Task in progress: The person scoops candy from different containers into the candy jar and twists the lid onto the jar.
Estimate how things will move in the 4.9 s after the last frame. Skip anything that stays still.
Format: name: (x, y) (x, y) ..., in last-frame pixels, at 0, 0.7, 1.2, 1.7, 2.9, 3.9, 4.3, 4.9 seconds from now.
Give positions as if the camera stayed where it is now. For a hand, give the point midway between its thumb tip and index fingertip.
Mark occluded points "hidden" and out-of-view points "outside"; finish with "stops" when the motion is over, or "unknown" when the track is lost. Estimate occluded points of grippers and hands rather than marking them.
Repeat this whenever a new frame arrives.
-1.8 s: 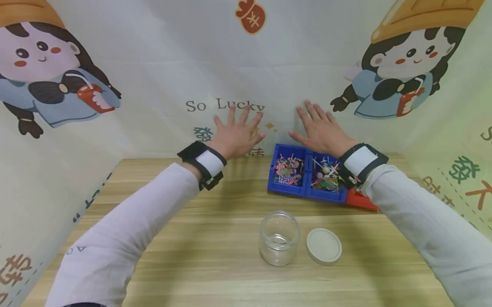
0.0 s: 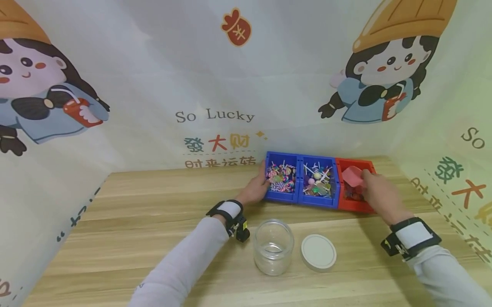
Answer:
pink plastic scoop: (354, 177) (370, 188) (366, 190) (360, 190) (355, 185) (365, 186) (354, 194) (313, 222)
left hand: (259, 168) (260, 168) (259, 169) (259, 169) (258, 170) (253, 173) (253, 193) (264, 226)
right hand: (348, 182) (371, 186) (361, 184) (358, 184) (347, 192) (361, 191) (350, 200) (313, 222)

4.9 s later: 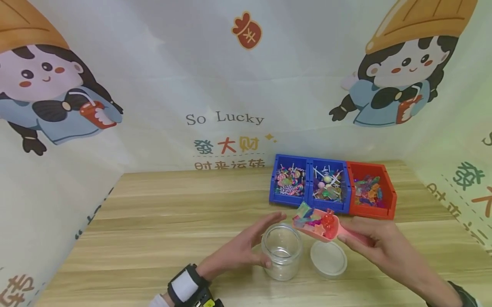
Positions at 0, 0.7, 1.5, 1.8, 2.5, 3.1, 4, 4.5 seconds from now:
pink plastic scoop: (324, 227) (312, 239) (308, 238) (308, 238) (307, 237) (307, 236) (329, 177) (339, 191)
left hand: (272, 229) (276, 234) (276, 234) (277, 234) (276, 234) (276, 234) (263, 177) (265, 172)
right hand: (323, 227) (313, 240) (310, 237) (311, 236) (311, 234) (308, 233) (325, 182) (340, 191)

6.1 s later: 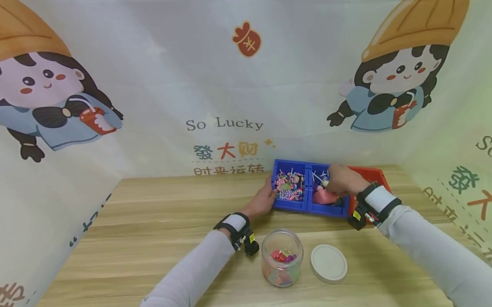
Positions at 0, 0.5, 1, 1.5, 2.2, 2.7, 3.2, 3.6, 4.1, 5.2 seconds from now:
pink plastic scoop: hidden (322, 192) (321, 191) (324, 190) (325, 192) (327, 191) (330, 190) (332, 190) (336, 189) (314, 228)
left hand: (268, 179) (267, 179) (267, 181) (267, 181) (267, 181) (268, 181) (263, 181) (263, 182) (262, 184) (266, 220)

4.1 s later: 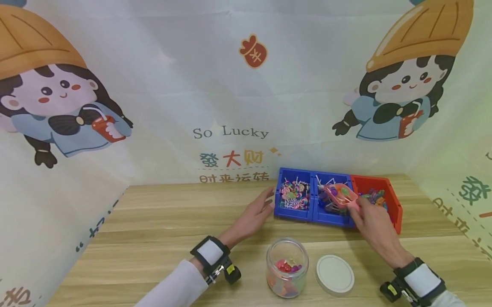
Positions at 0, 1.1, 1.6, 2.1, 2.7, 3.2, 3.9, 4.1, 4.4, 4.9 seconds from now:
pink plastic scoop: (342, 197) (319, 237) (315, 255) (313, 251) (312, 246) (315, 222) (305, 195) (304, 197) (301, 198) (291, 196)
left hand: (267, 191) (271, 228) (279, 245) (280, 247) (279, 247) (270, 219) (265, 185) (268, 185) (268, 188) (272, 190)
right hand: (339, 204) (323, 238) (316, 252) (314, 246) (311, 242) (313, 219) (307, 191) (303, 191) (301, 188) (287, 191)

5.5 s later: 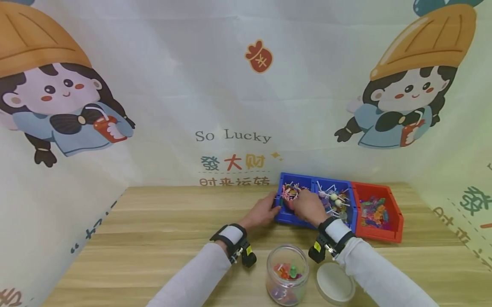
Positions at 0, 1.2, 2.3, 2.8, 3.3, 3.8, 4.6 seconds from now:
pink plastic scoop: (291, 198) (293, 196) (310, 190) (319, 218) (322, 262) (320, 261) (319, 258)
left hand: (272, 197) (272, 198) (268, 193) (267, 211) (270, 243) (275, 251) (274, 250)
right hand: (285, 203) (287, 197) (305, 201) (320, 231) (324, 258) (325, 259) (321, 254)

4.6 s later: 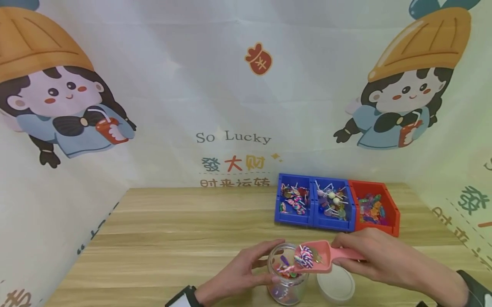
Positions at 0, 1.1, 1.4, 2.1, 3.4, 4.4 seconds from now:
pink plastic scoop: (318, 257) (317, 252) (319, 249) (355, 212) (378, 218) (379, 219)
left hand: (275, 250) (275, 250) (270, 236) (267, 199) (267, 203) (274, 251)
right hand: (320, 253) (317, 249) (319, 245) (352, 214) (374, 223) (304, 271)

